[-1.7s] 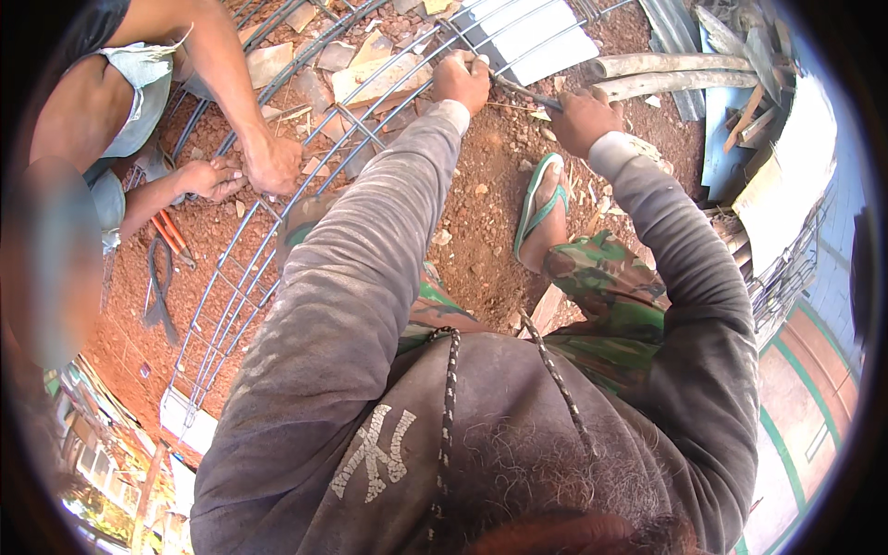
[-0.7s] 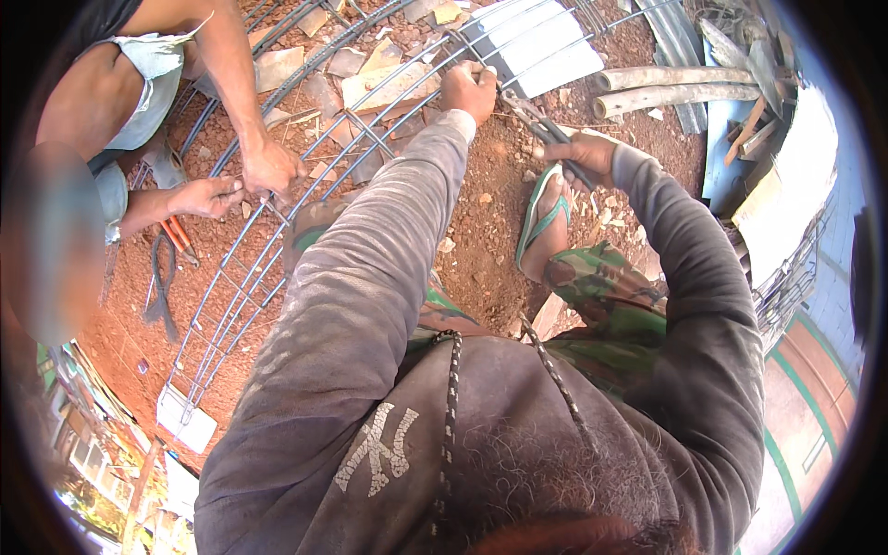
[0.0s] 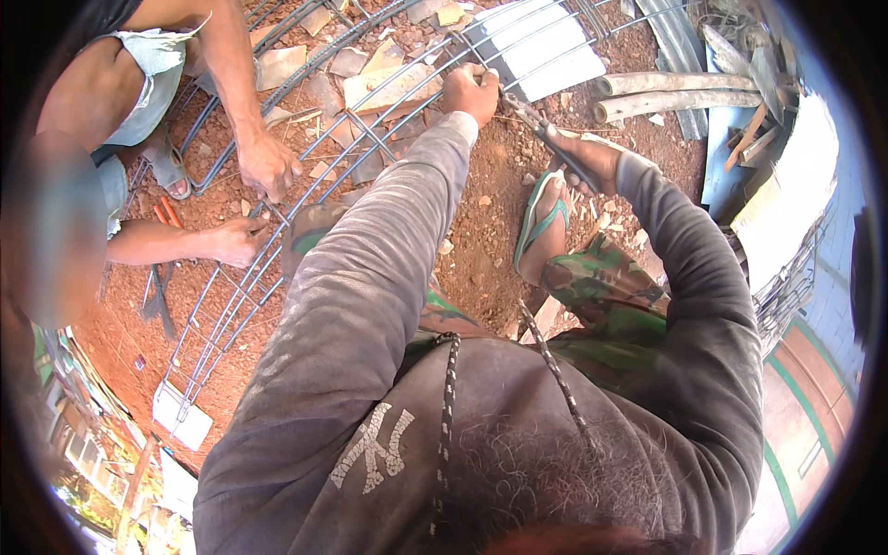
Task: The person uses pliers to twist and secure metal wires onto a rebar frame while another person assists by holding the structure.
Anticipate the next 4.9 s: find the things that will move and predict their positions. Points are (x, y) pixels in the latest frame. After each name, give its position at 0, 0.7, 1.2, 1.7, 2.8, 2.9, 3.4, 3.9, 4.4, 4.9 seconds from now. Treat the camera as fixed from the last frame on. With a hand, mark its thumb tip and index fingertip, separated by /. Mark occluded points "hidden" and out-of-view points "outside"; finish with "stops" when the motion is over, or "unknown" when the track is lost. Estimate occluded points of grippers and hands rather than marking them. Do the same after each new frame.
dark metal pliers: (547, 135) (547, 134) (557, 139) (494, 121) (476, 126) stops
long rebar cage: (368, 135) (368, 135) (368, 135) (368, 135) (368, 135) (368, 135) (368, 135) (368, 135) (368, 135) (447, 77)
thin tie wire: hidden hidden hidden hidden (519, 36) (527, 33) (549, 27) (571, 22) hidden hidden
left hand: (494, 72)/(486, 81) (494, 71)/(489, 79) (502, 71)/(493, 80) (456, 82)/(456, 82) (501, 36)/(506, 34) (513, 35)/(515, 33) (541, 39)/(540, 24) (535, 36)/(553, 34) (524, 47)/(534, 49) (459, 20)/(460, 25)
right hand: (554, 130)/(557, 174) (550, 131)/(547, 155) (560, 163)/(561, 162) (514, 131)/(494, 121) (538, 27)/(536, 29) (540, 30)/(536, 29) (558, 46)/(541, 7) (597, 9)/outside outside (616, 48)/(613, 50)

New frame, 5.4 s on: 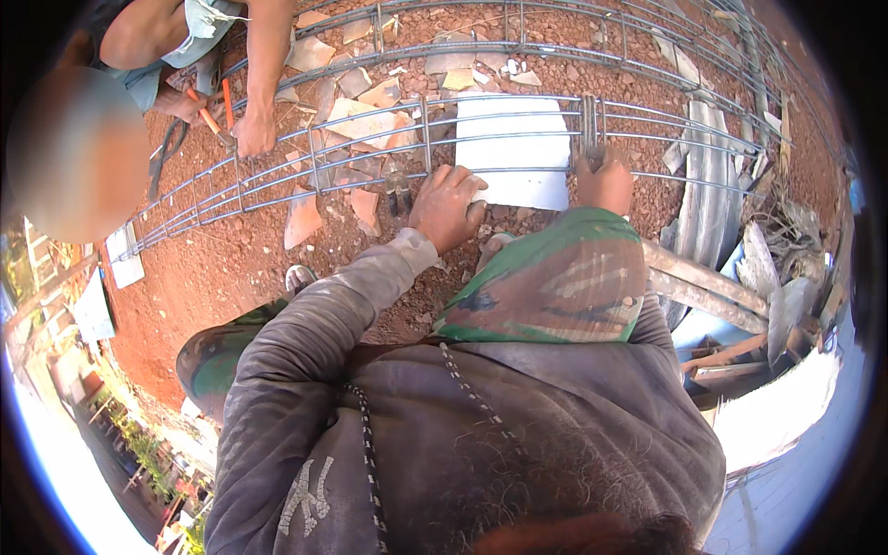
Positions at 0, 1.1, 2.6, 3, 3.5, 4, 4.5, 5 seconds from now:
white square block: (512, 150) (512, 150) (512, 150) (512, 150) (511, 148) (514, 147) (503, 145) (479, 146)
bunch of rebar stirrups: (592, 128) (597, 131) (696, 157) stops
left hand: (482, 207)/(481, 189) (570, 171)/(560, 147) (526, 203)/(523, 181) (527, 234)/(520, 223) (565, 219)/(579, 202) (551, 229)/(567, 223) (553, 205)/(561, 193) (535, 198)/(547, 183)
right hand: (580, 158)/(594, 160) (584, 142)/(603, 148) (608, 187)/(605, 190) (623, 140)/(610, 124) (615, 115)/(604, 111) (624, 116)/(603, 95) (629, 115)/(607, 90) (619, 108)/(596, 88)

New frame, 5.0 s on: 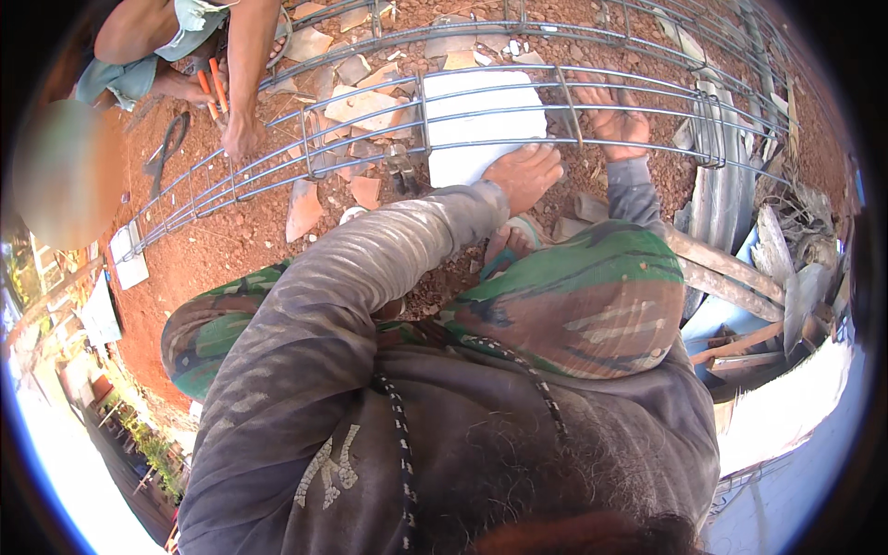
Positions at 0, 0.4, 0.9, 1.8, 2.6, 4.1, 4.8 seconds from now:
left hand: (544, 181)/(556, 166) (564, 168)/(556, 135) (567, 132)/(557, 128) (564, 131)/(551, 127) (563, 133)/(549, 130) (563, 129)/(552, 129) (563, 136)/(556, 133)
right hand: (628, 87)/(603, 68) (623, 99)/(601, 75) (604, 162)/(591, 154) (561, 144)/(555, 148) (559, 146)/(548, 142) (561, 149)/(554, 140) (583, 124)/(581, 122)

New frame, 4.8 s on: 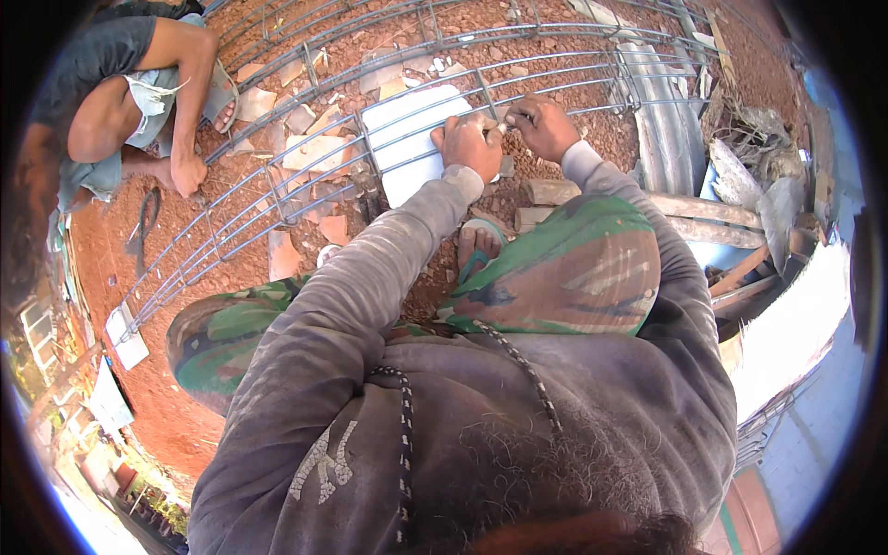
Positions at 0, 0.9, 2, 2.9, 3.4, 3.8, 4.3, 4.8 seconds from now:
dark metal pliers: (368, 197) (368, 197) (368, 197) (366, 197) (485, 153) (558, 119) (544, 126) (532, 127)
left hand: (498, 133)/(492, 132) (498, 137)/(495, 128) (502, 138)/(502, 131) (370, 184)/(362, 169) (486, 97)/(485, 80) (501, 133)/(495, 85) (507, 136)/(493, 79) (508, 137)/(494, 82)
right hand: (513, 117)/(512, 116) (522, 148)/(522, 131) (532, 126)/(537, 124) (556, 144)/(541, 153) (517, 147)/(486, 121) (570, 135)/(582, 128) (581, 138)/(571, 132) (576, 132)/(570, 127)

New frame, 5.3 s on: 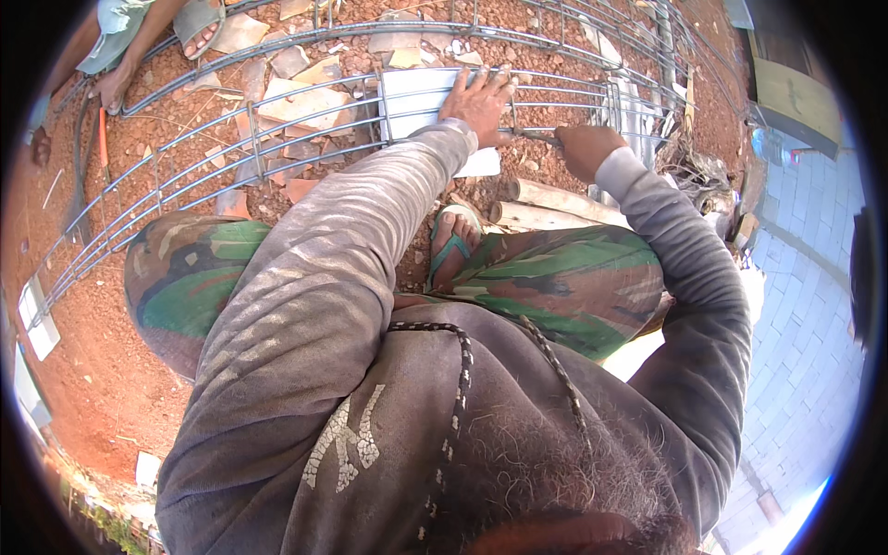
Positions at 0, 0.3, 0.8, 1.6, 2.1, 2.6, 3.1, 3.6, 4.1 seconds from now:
dark metal pliers: (544, 136) (559, 171) (558, 168) (555, 138) (556, 145) (556, 150) (553, 173) (550, 159) (547, 158)
right hand: (565, 152)/(570, 147) (548, 191)/(560, 197) (554, 160)/(570, 185) (572, 147)/(582, 137) (559, 156)/(583, 164) (563, 169)/(585, 157) (555, 162)/(555, 192) (560, 175)/(572, 159) (558, 173)/(568, 149)

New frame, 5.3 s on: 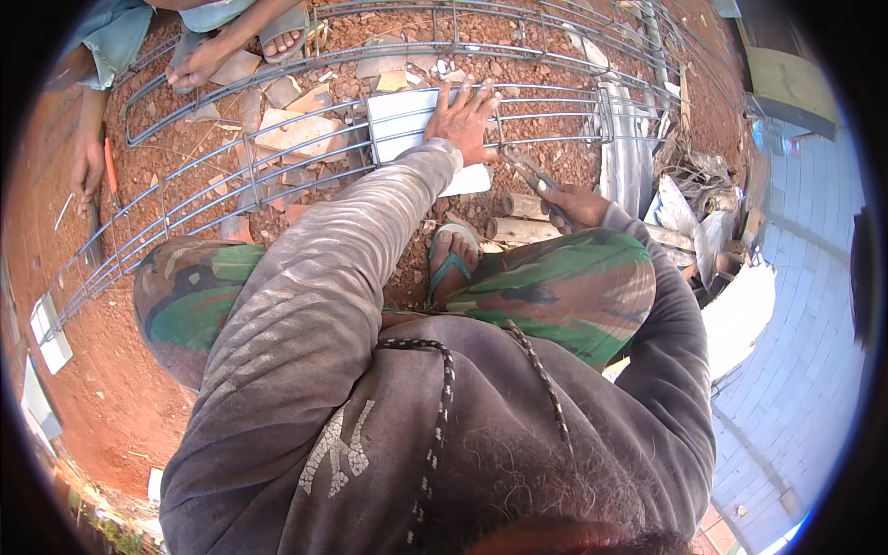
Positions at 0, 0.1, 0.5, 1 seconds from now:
right hand: (540, 189)/(552, 208) (534, 205)/(537, 216) (551, 196)/(528, 200) (549, 196)/(519, 202)

